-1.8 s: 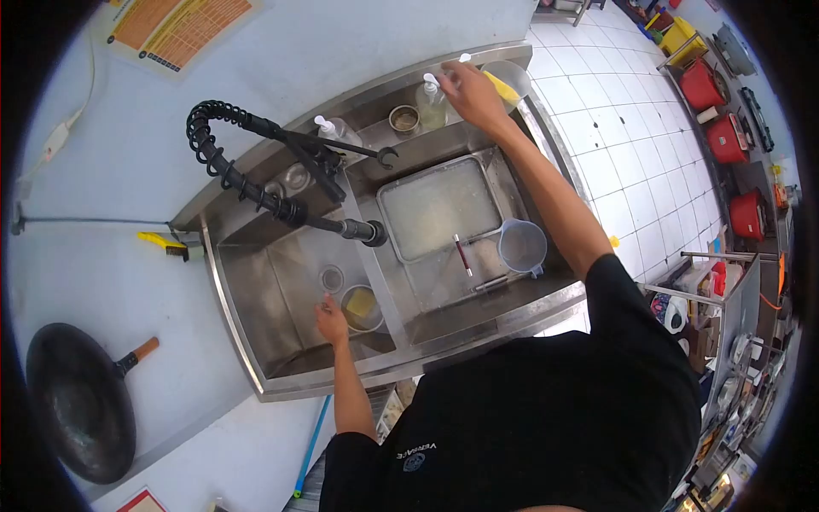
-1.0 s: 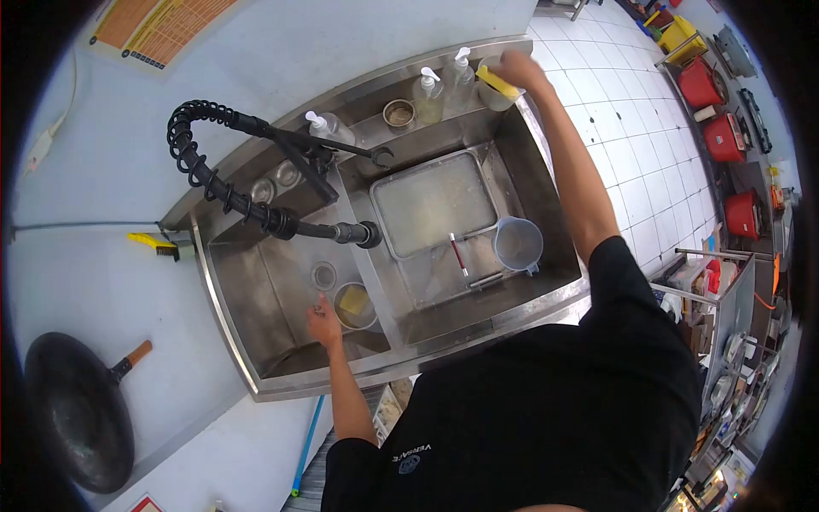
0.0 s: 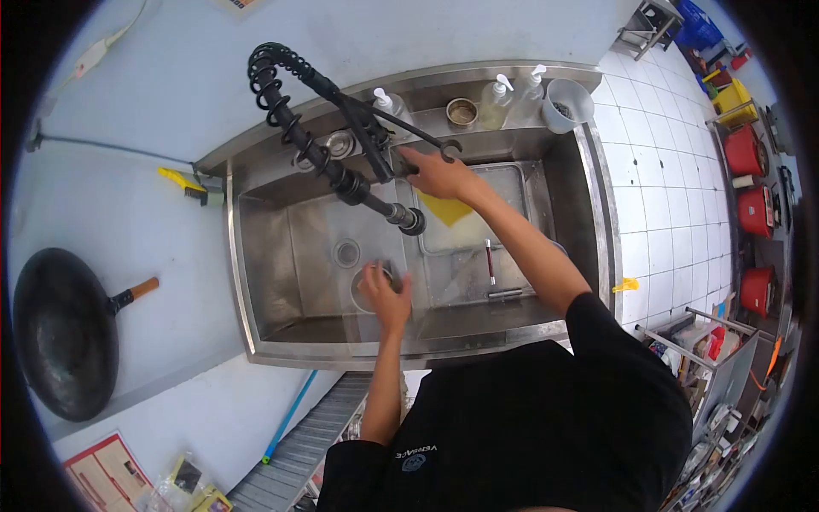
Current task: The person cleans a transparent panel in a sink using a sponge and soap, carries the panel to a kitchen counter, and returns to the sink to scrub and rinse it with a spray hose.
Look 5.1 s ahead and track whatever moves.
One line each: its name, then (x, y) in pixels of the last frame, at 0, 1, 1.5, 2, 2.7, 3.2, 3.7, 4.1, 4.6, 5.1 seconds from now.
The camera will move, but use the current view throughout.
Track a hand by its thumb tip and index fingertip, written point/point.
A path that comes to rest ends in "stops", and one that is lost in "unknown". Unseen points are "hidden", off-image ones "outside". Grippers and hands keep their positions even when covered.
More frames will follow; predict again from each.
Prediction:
transparent glass panel with handle: (415, 256) (414, 278) (408, 281) (408, 286) (415, 282) (413, 276) (417, 263) (415, 265) (415, 268) (416, 272)
bright yellow sponge: (444, 206) (466, 250) (390, 269) (441, 281) (449, 274) (581, 144) (565, 117) (570, 103) (570, 75) (507, 107)
black coiled spray hose: (365, 197) (376, 187) (354, 201) (382, 221) (378, 209) (367, 202) stops
left hand: (409, 277)/(380, 265) (451, 294)/(423, 273) (458, 298)/(432, 277) (467, 310)/(444, 287) (446, 303)/(417, 285) (464, 308)/(439, 285) stops
right hand: (412, 180)/(407, 157) (420, 235)/(405, 202) (345, 244)/(349, 227) (392, 253)/(389, 234) (399, 250)/(401, 222) (556, 109)/(569, 112) (555, 115)/(554, 106) (563, 87)/(569, 77) (571, 82)/(574, 73) (511, 74)/(513, 87)

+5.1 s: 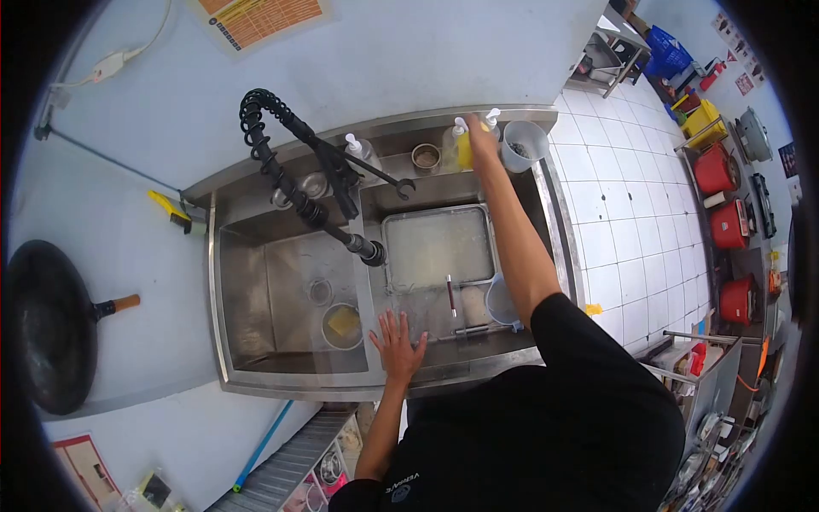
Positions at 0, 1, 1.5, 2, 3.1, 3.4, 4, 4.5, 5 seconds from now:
transparent glass panel with handle: (380, 305) (375, 307) (373, 308) (373, 308) (368, 315) (364, 311) (359, 314) (367, 310) (376, 306)
bright yellow sponge: (465, 150) (468, 139) (469, 140) (426, 274) (353, 300) (341, 301) (319, 303) (378, 271) hidden
right hand: (469, 119)/(472, 131) (458, 114)/(461, 120) (459, 114)/(459, 122) (429, 257)/(428, 253) (334, 309)/(327, 296) (330, 264)/(330, 244) (318, 300)/(310, 283) (378, 273)/(377, 254) (394, 245)/(401, 230)

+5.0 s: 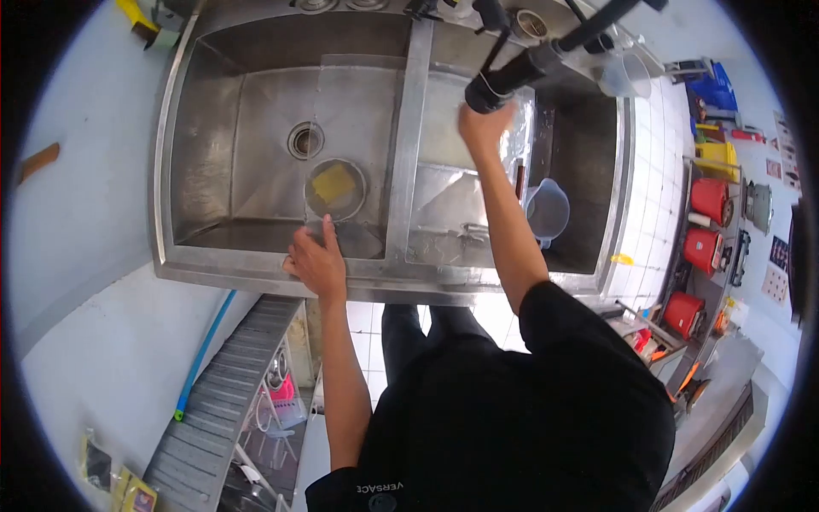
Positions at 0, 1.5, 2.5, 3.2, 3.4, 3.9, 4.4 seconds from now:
bright yellow sponge: hidden (460, 223) (459, 180) (410, 184) (401, 243) (474, 186) (521, 157)
right hand: (467, 99)/(478, 87) (457, 230)/(460, 210) (421, 183)/(437, 159) (375, 190)/(378, 163) (382, 252)/(372, 229) (477, 196)/(479, 173) (531, 157)/(532, 156)

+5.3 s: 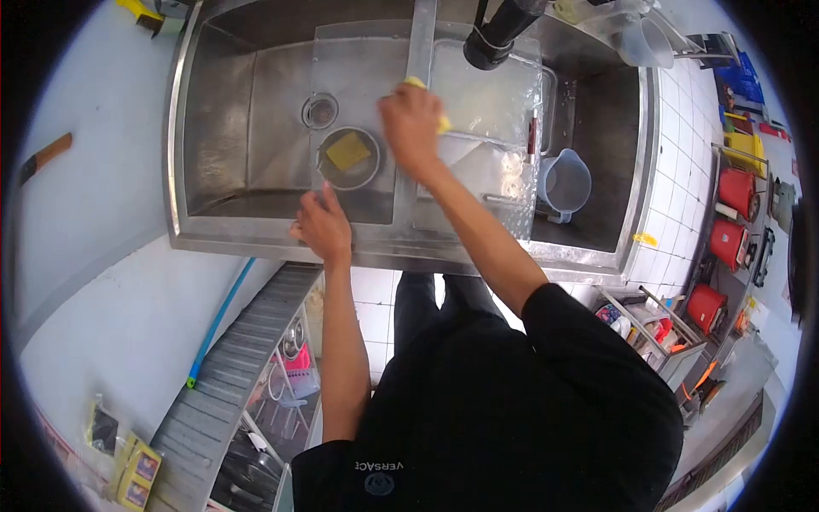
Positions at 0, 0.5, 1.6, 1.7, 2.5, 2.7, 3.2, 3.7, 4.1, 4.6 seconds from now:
transparent glass panel with handle: (426, 134) (420, 133) (424, 130) (424, 132) (429, 129) (427, 132) (426, 129) (428, 126) (543, 148) (619, 166)
bright yellow sponge: (427, 105) (341, 165) (377, 82) (404, 36) (493, 204) (518, 215) (457, 224) (533, 172) (630, 216) (693, 236)
left hand: (328, 189)/(317, 198) (317, 195)/(316, 197) (314, 191)/(314, 196) (317, 194)/(316, 199) (324, 190)/(318, 197) (322, 190)/(315, 197) (322, 189)/(316, 199) (323, 174)/(316, 177) (407, 150)/(391, 166) (525, 137)/(496, 131)
right hand: (390, 113)/(387, 103) (329, 189)/(307, 171) (351, 107)/(342, 83) (363, 57)/(359, 34) (470, 221)/(466, 193) (487, 218)/(496, 190) (443, 250)/(426, 233) (525, 133)/(520, 139) (639, 177)/(630, 160) (706, 190)/(709, 180)

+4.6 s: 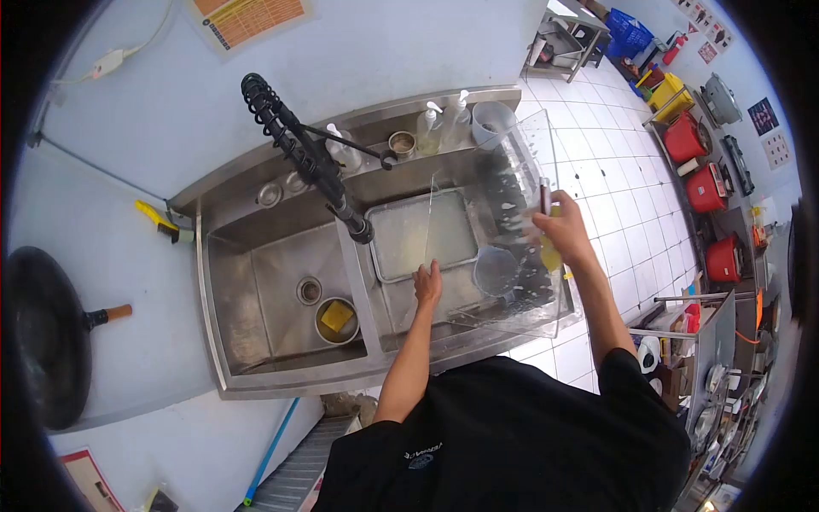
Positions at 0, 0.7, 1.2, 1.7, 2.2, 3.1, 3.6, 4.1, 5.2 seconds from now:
transparent glass panel with handle: (493, 243) (484, 243) (454, 255) (480, 241) (467, 245) (511, 259) (438, 275) (377, 297) (376, 288)
bright yellow sponge: (550, 252) hidden hidden (490, 260) (508, 287) (607, 284) (530, 281) (462, 304) (386, 297)
left hand: (436, 260)/(421, 264) (501, 199)/(475, 213) (441, 223)/(438, 229) (448, 211)/(444, 208) (427, 203)/(429, 200) (458, 242)/(451, 249) (366, 282)/(360, 295) (315, 290)/(311, 300) (305, 298)/(309, 311)
right hand: (534, 215)/(540, 203) (477, 224)/(486, 211) (442, 256)/(451, 244) (487, 244)/(487, 250) (504, 245)/(496, 266) (599, 246)/(601, 267) (507, 247)/(518, 260) (443, 269)/(454, 284) (327, 281)/(338, 283)

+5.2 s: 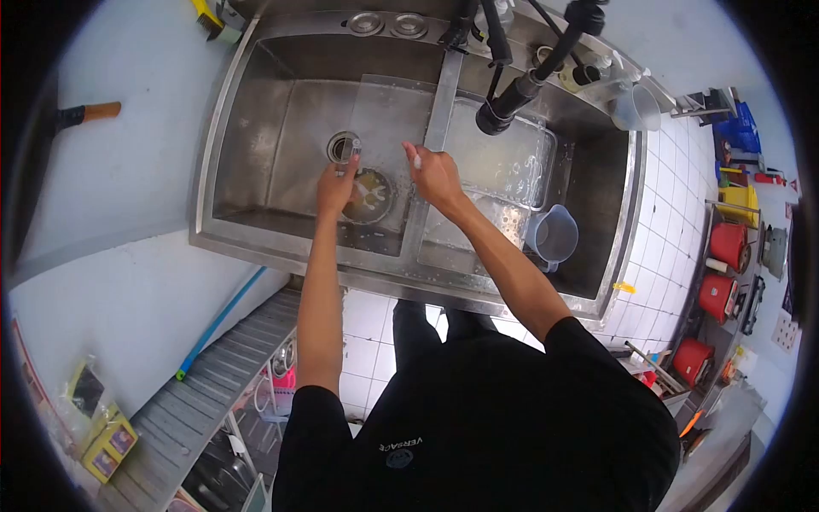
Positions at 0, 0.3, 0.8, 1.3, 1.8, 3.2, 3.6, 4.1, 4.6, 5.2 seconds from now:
bright yellow sponge: (458, 203) (435, 188) (421, 197) (457, 176) (403, 91) (477, 212) (548, 154) (492, 281) (461, 270) (374, 256)
left hand: (357, 157)/(350, 174) (351, 178)/(338, 195) stops
right hand: (406, 149)/(414, 158) (397, 212)/(395, 185) (384, 210)/(377, 185) (416, 171)/(415, 146) (361, 109)/(360, 91) (439, 206)/(444, 181) (515, 126)/(530, 111) (462, 265)/(477, 243) (474, 286)/(472, 274) (390, 269)/(380, 259)

